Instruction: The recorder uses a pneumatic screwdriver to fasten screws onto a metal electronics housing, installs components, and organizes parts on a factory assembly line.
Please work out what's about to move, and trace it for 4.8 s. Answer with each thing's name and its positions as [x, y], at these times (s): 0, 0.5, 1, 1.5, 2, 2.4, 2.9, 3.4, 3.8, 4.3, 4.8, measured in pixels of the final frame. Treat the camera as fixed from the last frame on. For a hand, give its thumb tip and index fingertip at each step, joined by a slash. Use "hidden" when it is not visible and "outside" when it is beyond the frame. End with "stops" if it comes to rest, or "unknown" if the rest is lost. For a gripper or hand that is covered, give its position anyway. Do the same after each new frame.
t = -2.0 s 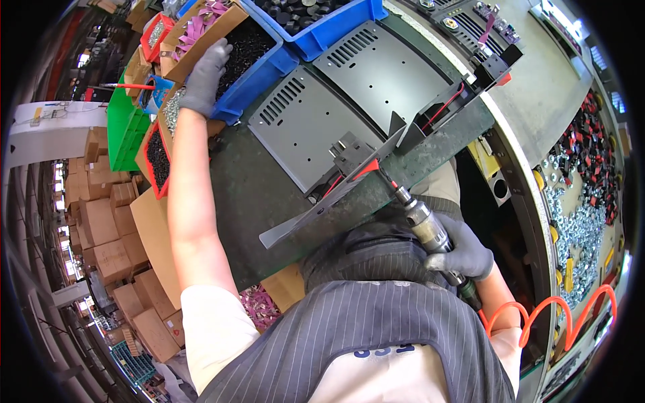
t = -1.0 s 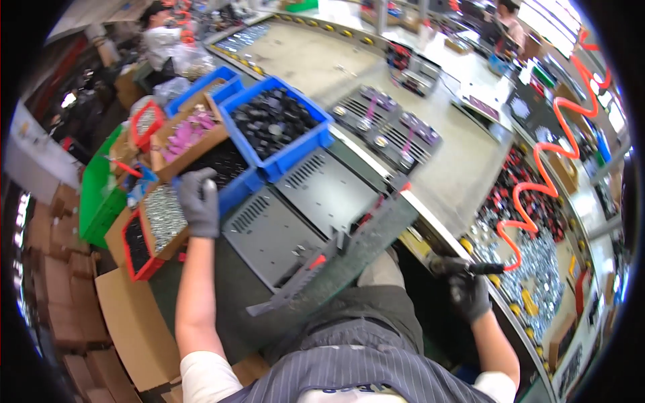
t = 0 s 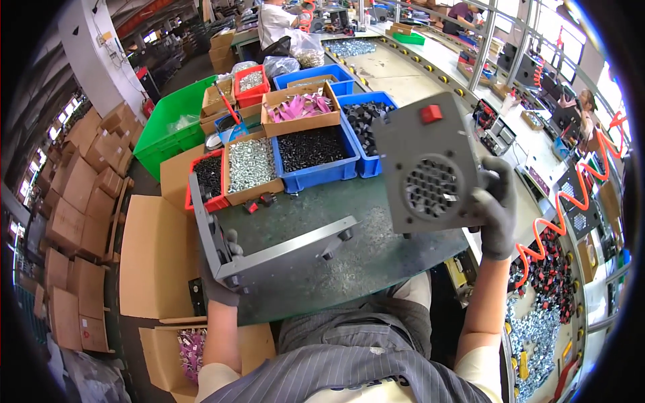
gray metal housing with fan: [264, 260] [263, 272] [270, 268] [268, 271] [269, 277] [279, 263] [265, 274] stops
gray metal housing with fan: [431, 171] [385, 214] [388, 220] [388, 220] [388, 220] [388, 220] [419, 211] [407, 224] [397, 232] [400, 235] [392, 235]
front panel with circuit board: [477, 183] [477, 183] [479, 185] [421, 121] [308, 202] [315, 206] stops
front panel with circuit board: [450, 152] [450, 152] [450, 152] [450, 152] [450, 152] [450, 152] [447, 150] [460, 165] [454, 181] [426, 183] [433, 184]
left hand: [207, 242]/[231, 230] [238, 269]/[225, 244] [290, 277]/[273, 262] [282, 278]/[275, 256] [272, 281]/[268, 260] [273, 278]/[268, 249] [364, 230]/[376, 197] [387, 241]/[398, 211] [391, 243]/[386, 226] [392, 244]/[383, 232] [279, 142]/[284, 127]
right hand: [476, 191]/[476, 163] [420, 165]/[430, 152] [483, 204]/[482, 208] [473, 148]/[474, 125] [328, 220]/[325, 194] [371, 178]/[375, 153] [455, 163]/[461, 162] [469, 175]/[478, 174] [460, 180]/[467, 154] [436, 187]/[428, 154] [462, 224]/[459, 211]

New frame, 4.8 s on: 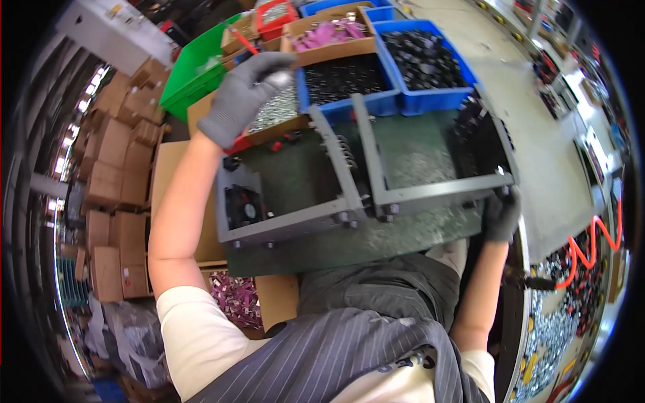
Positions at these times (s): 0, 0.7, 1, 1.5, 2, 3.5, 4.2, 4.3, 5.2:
pneumatic screwdriver: [524, 282] [524, 282] [524, 282] [515, 278] [516, 286] [477, 294] [510, 270] [509, 266] [501, 271]
gray metal housing with fan: [423, 196] [423, 196] [423, 196] [423, 196] [423, 196] [423, 196] [449, 191] [429, 186] [415, 183]
handful of small black screws: hidden hidden [226, 127] [216, 120] [198, 126] [443, 232] hidden hidden [423, 241]
left hand: [288, 78]/[294, 60] [235, 126]/[230, 120] [223, 121]/[228, 117] [214, 110]/[219, 106] [191, 106]/[208, 96] [455, 211]/[464, 218] [490, 195]/[480, 160] [475, 193]/[466, 161] [432, 229]/[447, 227]
right hand: [510, 188]/[508, 171] [519, 228]/[511, 213] [479, 307]/[475, 306] [534, 264]/[527, 269] [509, 281]/[503, 281] [467, 325]/[455, 282] [491, 293]/[486, 260] [490, 289]/[485, 255] [487, 297]/[479, 263]

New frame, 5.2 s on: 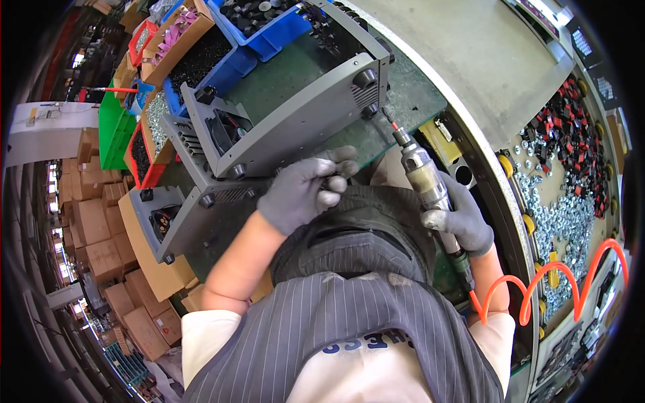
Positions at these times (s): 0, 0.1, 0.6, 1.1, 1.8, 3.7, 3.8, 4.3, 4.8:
pneumatic screwdriver: [428, 185] [428, 194] [427, 218] [421, 228] [438, 190] [431, 208] [427, 207] [416, 191] [416, 205]
handful of small black screws: [329, 179] [343, 177] [350, 160] [355, 158] hidden [349, 154] [341, 161] [326, 170] [343, 168]
left hand: [331, 163]/[354, 152] [346, 158]/[366, 151] [352, 142]/[373, 138] [355, 145]/[374, 150] [349, 138]/[343, 108] [352, 139]/[371, 131] [346, 138]/[363, 131] [327, 153]/[347, 150] [343, 147]/[367, 145]
right hand: [432, 221]/[418, 177] [429, 232]/[420, 189] [431, 264]/[418, 207] [424, 272]/[409, 217] [436, 232]/[430, 180] [430, 253]/[424, 197] [426, 254]/[420, 198] [412, 214]/[407, 186] [415, 242]/[406, 195]

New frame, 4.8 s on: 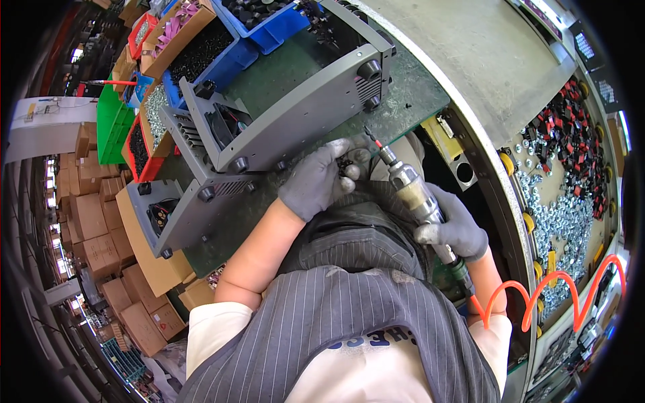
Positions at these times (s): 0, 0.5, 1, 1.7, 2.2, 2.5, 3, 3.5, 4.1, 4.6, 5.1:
pneumatic screwdriver: [418, 201] [425, 211] [441, 183] [434, 216] [423, 216] [430, 219] [451, 163] [451, 159] [460, 154] [466, 160] [468, 156]
gray metal housing with fan: [292, 118] [292, 118] [292, 118] [292, 118] [292, 118] [292, 118] [306, 110] [313, 116] [308, 116] [309, 124] [311, 123]
front panel with circuit board: [351, 24] [351, 24] [351, 24] [351, 24] [351, 24] [351, 24] [345, 22] [343, 18] [372, 36] [367, 33] [362, 30]
handful of small black screws: [345, 163] [351, 156] [352, 163] [369, 145] [363, 144] hidden hidden hidden hidden hidden hidden
left hand: [345, 141]/[369, 140] [354, 134]/[370, 125] [349, 142]/[371, 138] [371, 121]/[396, 128] [362, 120]/[381, 123] [371, 126]/[385, 127] [356, 43]/[336, 50] [364, 47]/[334, 61] [366, 39]/[335, 47] [367, 35]/[336, 49] [366, 34]/[334, 46]
right hand: [418, 239]/[408, 191] [430, 257]/[415, 198] [439, 203]/[431, 176] [440, 263]/[422, 203] [430, 262]/[409, 206] [441, 263]/[415, 203] [462, 212]/[433, 163] [472, 198]/[432, 154] [476, 183]/[443, 148] [482, 170]/[451, 153] [474, 169]/[445, 141]

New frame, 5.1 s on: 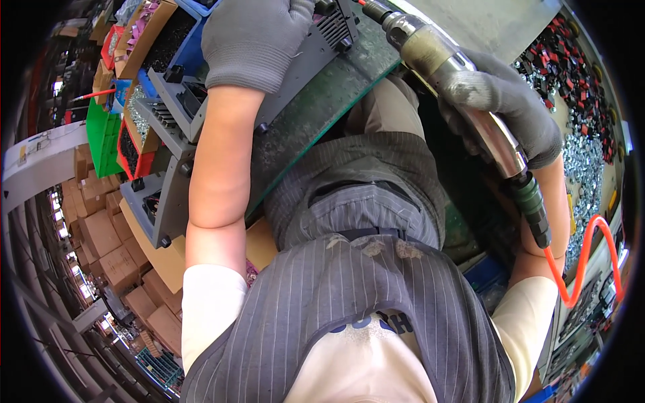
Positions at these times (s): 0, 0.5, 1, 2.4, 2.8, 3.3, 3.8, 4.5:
pneumatic screwdriver: [453, 79] [441, 108] [417, 139] [415, 126] [414, 108] [413, 97] [414, 134] [411, 133]
gray metal housing with fan: [282, 81] [259, 75] [259, 75] [259, 75] [270, 72] [266, 75] [288, 50] [298, 34]
left hand: outside/[289, 1] [324, 31]/[321, 26] [328, 84]/[348, 79] [359, 138]/[350, 105] [288, 79]/[276, 71] [277, 82]/[276, 71] [303, 32]/[266, 34] [297, 134]/[315, 123]
right hand: [461, 86]/[427, 70] [437, 149]/[419, 97] [415, 168]/[410, 139] [419, 170]/[404, 127] [416, 135]/[404, 108] [412, 127]/[413, 98] [408, 163]/[408, 131] [408, 156]/[406, 134]

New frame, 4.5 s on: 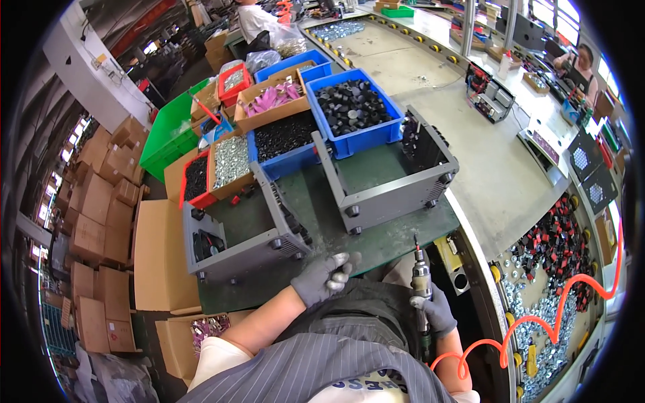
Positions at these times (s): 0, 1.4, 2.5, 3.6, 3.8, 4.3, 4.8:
pneumatic screwdriver: [421, 287] [353, 315] [346, 300] [374, 290] [379, 305] [379, 312] [373, 317]
gray metal housing with fan: [242, 252] [242, 252] [249, 247] [274, 249] stops
front panel with circuit board: [282, 207] [282, 207] [283, 198] [317, 184] stops
left hand: [346, 258]/[360, 257] [303, 257]/[319, 267] [263, 254]/[259, 238] [304, 234]/[299, 218] [306, 262]/[320, 267] [329, 255]/[345, 253] [323, 251]/[343, 259]
right hand: [414, 302]/[416, 287] [361, 341]/[347, 323] [340, 321]/[339, 296] [364, 309]/[366, 287] [371, 331]/[374, 300] [376, 342]/[373, 311] [372, 346]/[365, 318]

